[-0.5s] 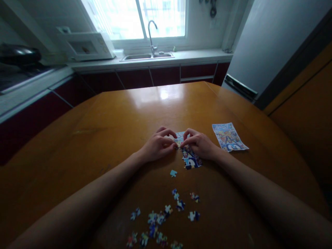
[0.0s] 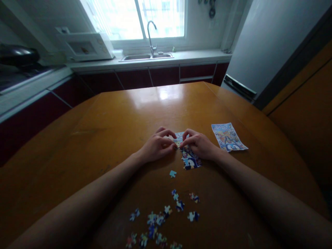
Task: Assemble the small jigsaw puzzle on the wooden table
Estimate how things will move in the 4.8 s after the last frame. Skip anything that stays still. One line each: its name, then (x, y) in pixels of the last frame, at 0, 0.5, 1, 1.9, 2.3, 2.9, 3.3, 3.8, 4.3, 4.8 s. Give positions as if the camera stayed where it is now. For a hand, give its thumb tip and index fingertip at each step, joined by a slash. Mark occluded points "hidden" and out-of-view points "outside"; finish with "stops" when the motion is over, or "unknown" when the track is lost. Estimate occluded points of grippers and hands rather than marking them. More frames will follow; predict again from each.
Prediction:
right hand: (190, 145)/(180, 149) (192, 141)/(181, 143) (191, 144)/(181, 149) (197, 132)/(190, 136) (196, 132)/(190, 136) (195, 132)/(190, 135) (191, 142)/(182, 147) (189, 144)/(180, 149) stops

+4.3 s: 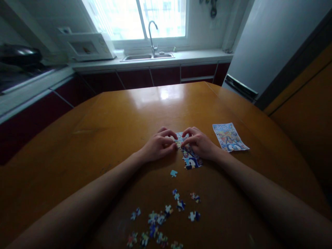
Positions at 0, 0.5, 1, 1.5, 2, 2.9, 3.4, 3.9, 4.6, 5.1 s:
red and green puzzle piece: (132, 239) (132, 239) (132, 239) (132, 239) (132, 239) (132, 239) (144, 202) (154, 167) (177, 148) (180, 150)
left hand: (177, 146)/(176, 151) (177, 146)/(177, 150) (177, 146)/(178, 149) (175, 142)/(175, 144) (174, 141)/(174, 143) (173, 139)/(172, 141) (173, 138)/(172, 140) (174, 139)/(171, 140) (171, 146)/(176, 150) (176, 150)/(182, 152)
right hand: (190, 144)/(181, 150) (191, 144)/(181, 149) (191, 144)/(181, 149) (193, 138)/(184, 139) (192, 138)/(185, 140) outside/(139, 242) outside (155, 165)/(153, 168) (179, 148)/(176, 151) (186, 133)/(182, 134)

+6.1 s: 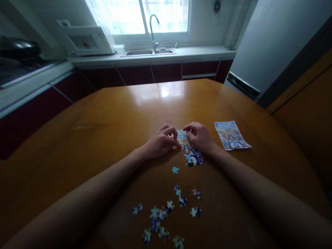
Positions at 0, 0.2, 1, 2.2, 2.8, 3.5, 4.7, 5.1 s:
left hand: (175, 143)/(182, 149) (175, 143)/(183, 148) (175, 144)/(183, 149) (176, 144)/(183, 148) (170, 140)/(178, 145) (170, 137)/(175, 142) stops
right hand: (188, 132)/(183, 132) (188, 132)/(183, 132) (188, 132)/(183, 132) (188, 132)/(183, 132) (189, 133)/(183, 133) (185, 199)/(185, 210) (185, 204)/(181, 205) (185, 201)/(181, 201)

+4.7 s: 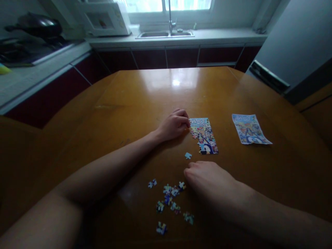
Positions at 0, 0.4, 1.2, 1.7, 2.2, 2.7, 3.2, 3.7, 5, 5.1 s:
dark blue and white puzzle piece: hidden hidden (203, 130) (201, 132) (200, 129) (199, 132) (199, 135) (196, 140) (200, 133) (200, 134)
left hand: (185, 124)/(188, 129) (185, 125)/(189, 130) (185, 125)/(189, 130) (185, 126)/(191, 132) (194, 131)/(195, 130) (196, 138)/(199, 131) (198, 139)/(200, 136) (195, 141)/(196, 140) (198, 139)/(201, 134) (198, 136)/(201, 133)
right hand: (195, 186)/(191, 186) (196, 183)/(191, 183) (203, 132)/(199, 129) (203, 134)/(200, 131) (205, 129)/(202, 128) (201, 134)/(199, 127) (201, 134)/(199, 126) (208, 125)/(204, 123) (201, 132)/(200, 127) (201, 132)/(201, 125)

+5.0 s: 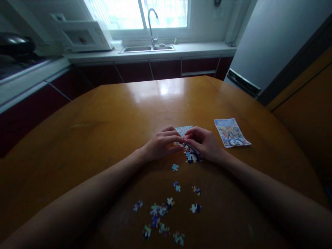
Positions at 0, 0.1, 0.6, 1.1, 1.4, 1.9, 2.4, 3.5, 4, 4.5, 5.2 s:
dark blue and white puzzle piece: (185, 143) (185, 144) (185, 146) (185, 147) (186, 148) (183, 150) (183, 149) (184, 149) (184, 148) (181, 152) (177, 157)
left hand: (184, 150)/(186, 144) (183, 147)/(186, 143) (184, 149)/(183, 147) (184, 150)/(187, 147) (183, 149)/(187, 148) (182, 153)/(182, 151) (182, 154)/(183, 151) (183, 153)/(185, 148) (183, 153)/(187, 147) (182, 155)/(184, 150) (182, 155)/(177, 156)
right hand: (186, 142)/(185, 137) (186, 142)/(185, 135) (186, 145)/(184, 135) (184, 145)/(184, 133) (185, 145)/(184, 132) (190, 136)/(187, 135) (190, 138)/(186, 138) (190, 138)/(186, 138) (191, 138)/(186, 138) (190, 138)/(186, 138) (190, 141)/(186, 141)

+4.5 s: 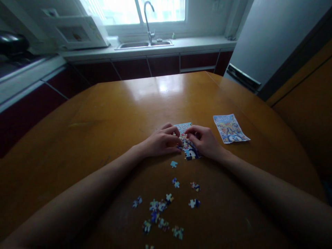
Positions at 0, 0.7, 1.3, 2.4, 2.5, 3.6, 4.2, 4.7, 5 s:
dark blue and white puzzle piece: (179, 149) (175, 154) (172, 155) stops
orange and purple puzzle piece: (195, 186) (195, 186) (195, 186) (193, 190) (192, 190) (181, 145) (183, 145) (182, 145) (180, 144)
left hand: (181, 152)/(182, 147) (180, 152)/(175, 153) (175, 136)/(174, 147) (174, 133)/(175, 145) (175, 134)/(176, 145) (179, 143)/(173, 148) stops
right hand: (188, 135)/(184, 135) (189, 138)/(184, 138) (182, 168)/(181, 175) (199, 187)/(195, 187) (199, 189)/(194, 190) (189, 145)/(182, 148) (190, 140)/(184, 144) (189, 144)/(183, 149) (188, 145)/(181, 149)

